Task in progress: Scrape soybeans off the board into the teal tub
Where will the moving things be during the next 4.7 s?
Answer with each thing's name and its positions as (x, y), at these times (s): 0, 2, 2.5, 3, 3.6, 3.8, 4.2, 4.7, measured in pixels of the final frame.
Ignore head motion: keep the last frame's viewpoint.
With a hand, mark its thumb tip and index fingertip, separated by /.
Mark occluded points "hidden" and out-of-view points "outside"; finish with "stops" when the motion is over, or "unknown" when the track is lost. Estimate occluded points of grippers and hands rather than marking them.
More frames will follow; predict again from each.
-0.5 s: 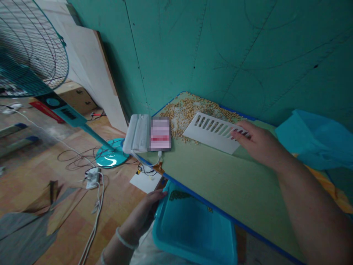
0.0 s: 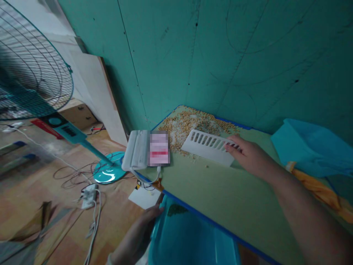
white slotted plastic scraper: (210, 147) (237, 153) (237, 153) (232, 158) (226, 164) (221, 169) (211, 180) (205, 188)
teal plastic tub: (193, 239) (200, 246) (200, 246) (200, 247) (197, 243) (194, 240) (189, 238) (198, 241)
left hand: (164, 209)/(171, 203) (170, 201)/(176, 201) unknown
right hand: (226, 147)/(224, 147) (252, 148)/(249, 146) (255, 148)/(250, 146) unknown

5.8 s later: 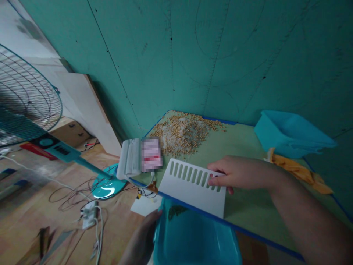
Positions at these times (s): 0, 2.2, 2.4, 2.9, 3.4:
white slotted plastic scraper: (194, 187) (200, 181) (199, 176) (212, 122) (196, 128)
teal plastic tub: (196, 238) hidden (200, 242) (189, 226) (180, 215)
right hand: (211, 185)/(213, 188) (212, 171)/(214, 174) (213, 165)/(214, 169) (232, 124)/(232, 125) (215, 124)/(217, 126)

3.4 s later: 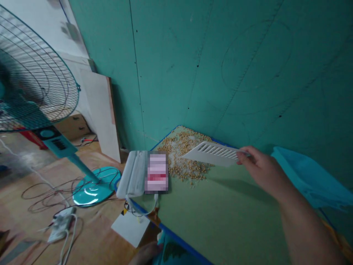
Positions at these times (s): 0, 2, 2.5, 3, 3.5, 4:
white slotted plastic scraper: (214, 154) (211, 171) (212, 173) stops
teal plastic tub: (179, 257) hidden outside outside stops
right hand: (237, 155)/(237, 156) (227, 171)/(229, 174) (230, 173)/(232, 176) (229, 173)/(228, 175) stops

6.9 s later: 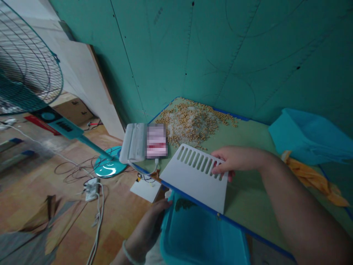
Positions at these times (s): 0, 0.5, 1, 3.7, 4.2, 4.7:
white slotted plastic scraper: (196, 176) (217, 133) (230, 117) (220, 138) (215, 145) (210, 158)
left hand: (172, 202)/(180, 197) (173, 197)/(180, 194) (172, 198)/(178, 198) (168, 192)/(174, 190) unknown
right hand: (212, 175)/(209, 173) (235, 136)/(228, 136) (250, 119)/(246, 123) (236, 130)/(237, 135) (231, 135)/(233, 140) (223, 146)/(227, 152)

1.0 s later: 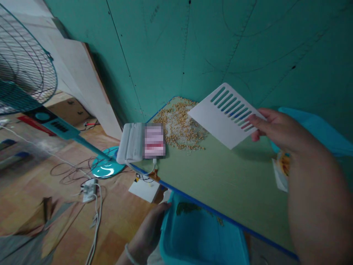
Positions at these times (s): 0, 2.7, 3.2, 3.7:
white slotted plastic scraper: (227, 116) (218, 137) (213, 144) (208, 156)
teal plastic tub: (203, 236) (199, 228) stops
left hand: (170, 198)/(177, 197) (167, 192)/(172, 189) unknown
right hand: (247, 117)/(244, 121) (233, 129)/(235, 134) (228, 134)/(231, 139) (221, 145)/(225, 151)

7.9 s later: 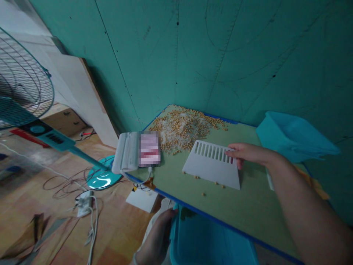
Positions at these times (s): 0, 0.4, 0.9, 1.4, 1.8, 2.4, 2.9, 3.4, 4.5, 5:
white slotted plastic scraper: (213, 163) (207, 169) (207, 181) (202, 185) (202, 185) (200, 186) (207, 159) (211, 128) (206, 169) (204, 176)
teal plastic tub: (211, 241) (218, 246) (217, 249) (218, 252) (220, 255) (219, 256) (201, 249) (190, 240) (189, 232) (190, 233)
left hand: (176, 211)/(184, 210) (180, 215)/(189, 215) (180, 214)/(189, 211) (181, 214)/(189, 213) (183, 215)/(191, 214) (183, 214)/(192, 213) (172, 214)/(174, 203) (163, 213)/(169, 208) (158, 201)/(160, 189) (163, 208)/(164, 200)
right hand: (224, 153)/(228, 158) (220, 158)/(222, 162) (221, 172)/(223, 172) (222, 181)/(221, 180) (222, 180)/(218, 180) (219, 182)/(216, 182) (226, 153)/(224, 158) (234, 130)/(231, 132) (233, 175)/(224, 170) (234, 181)/(217, 175)

